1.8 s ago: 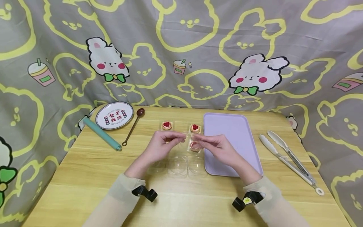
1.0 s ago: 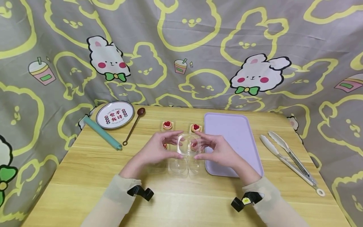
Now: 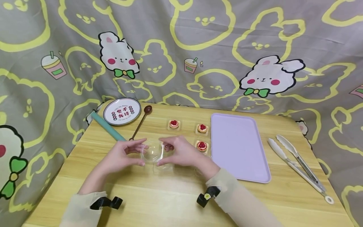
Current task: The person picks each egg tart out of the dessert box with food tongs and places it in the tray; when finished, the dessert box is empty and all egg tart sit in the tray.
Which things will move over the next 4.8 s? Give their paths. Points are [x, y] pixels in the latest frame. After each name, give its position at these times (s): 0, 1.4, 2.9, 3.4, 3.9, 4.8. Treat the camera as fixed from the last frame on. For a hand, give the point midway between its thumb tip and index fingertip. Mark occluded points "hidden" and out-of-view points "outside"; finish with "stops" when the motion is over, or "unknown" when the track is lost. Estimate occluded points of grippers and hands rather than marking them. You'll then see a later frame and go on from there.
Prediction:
clear plastic dome lid: [153, 152] [142, 162] hidden [143, 161] stops
left hand: [145, 152] [132, 160] [191, 139] [200, 142] [201, 144] [202, 144]
right hand: [157, 153] [147, 163] [239, 135] [278, 141] [297, 152] [296, 161]

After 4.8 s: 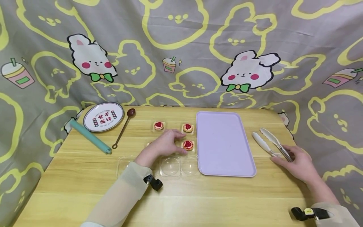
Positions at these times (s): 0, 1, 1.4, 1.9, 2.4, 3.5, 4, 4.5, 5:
white-tipped metal food tongs: [282, 154] [259, 138] [237, 140] [219, 140] [212, 141] [213, 140] [229, 134] [245, 125] [252, 124]
egg tart with red topping: [188, 145] [188, 145] [188, 145] [188, 145] [188, 145] [188, 143] [202, 133] [221, 125] [229, 122]
right hand: [279, 153] [256, 142] [234, 142] [217, 143] [210, 143] [211, 143] [226, 136] [244, 128] [250, 126]

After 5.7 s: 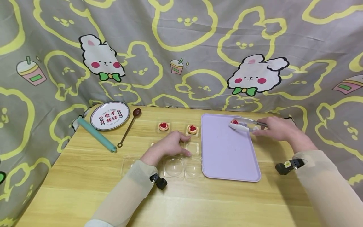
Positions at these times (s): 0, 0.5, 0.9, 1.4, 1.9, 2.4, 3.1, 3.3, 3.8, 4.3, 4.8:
white-tipped metal food tongs: [258, 127] [258, 126] [259, 126] [258, 125] [247, 124] [232, 126] [213, 131] [206, 133] [189, 138] [186, 139] [183, 139]
left hand: [192, 147] [192, 147] [192, 147] [188, 141] [166, 138] [156, 147] [162, 145] stops
right hand: [256, 129] [257, 129] [259, 130] [255, 127] [245, 125] [230, 128] [211, 132] [204, 134] [186, 139] [185, 144] [181, 144]

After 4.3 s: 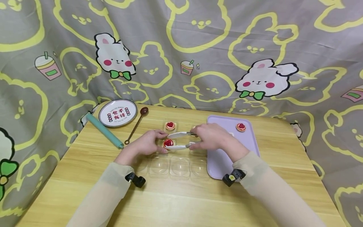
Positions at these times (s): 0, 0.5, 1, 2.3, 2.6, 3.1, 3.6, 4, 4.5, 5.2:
white-tipped metal food tongs: [193, 139] [190, 139] [191, 139] [240, 124] [245, 125] [246, 126] [251, 124] [244, 122] [236, 124] [223, 126]
egg tart with red topping: [168, 144] [168, 144] [168, 143] [218, 122] [223, 123] [224, 124] stops
left hand: [168, 144] [168, 144] [168, 144] [167, 144] [167, 144] [168, 144] [170, 136] [191, 127] [198, 128] [197, 129]
right hand: [192, 144] [188, 143] [188, 144] [238, 126] [244, 130] [245, 132] [249, 125] [242, 123] [235, 124] [222, 131]

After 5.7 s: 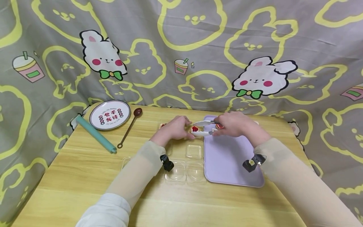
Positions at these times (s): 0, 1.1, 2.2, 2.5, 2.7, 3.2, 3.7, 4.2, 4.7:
white-tipped metal food tongs: [216, 127] [243, 129] [268, 143] [269, 143] [272, 141] [269, 134] [254, 129] [243, 126] [224, 124]
egg tart with red topping: [195, 130] [218, 129] [242, 140] stops
left hand: [193, 131] [193, 130] [193, 130] [193, 130] [193, 130] [190, 126] [169, 120] [163, 124] [163, 125]
right hand: [217, 133] [243, 130] [266, 146] [270, 145] [273, 143] [267, 135] [253, 129] [240, 127] [221, 125]

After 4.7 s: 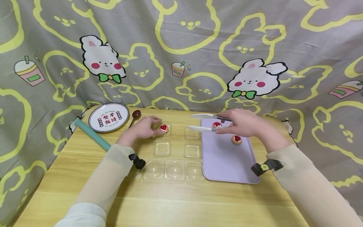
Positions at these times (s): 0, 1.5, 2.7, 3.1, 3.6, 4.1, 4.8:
white-tipped metal food tongs: [220, 123] [185, 122] [184, 123] [187, 121] [204, 121] [227, 124] [243, 137]
egg tart with red topping: [164, 128] [164, 128] [164, 126] [165, 124] [179, 123] [202, 124] [219, 136]
right hand: [218, 124] [182, 126] [182, 126] [186, 125] [201, 124] [225, 126] [244, 141]

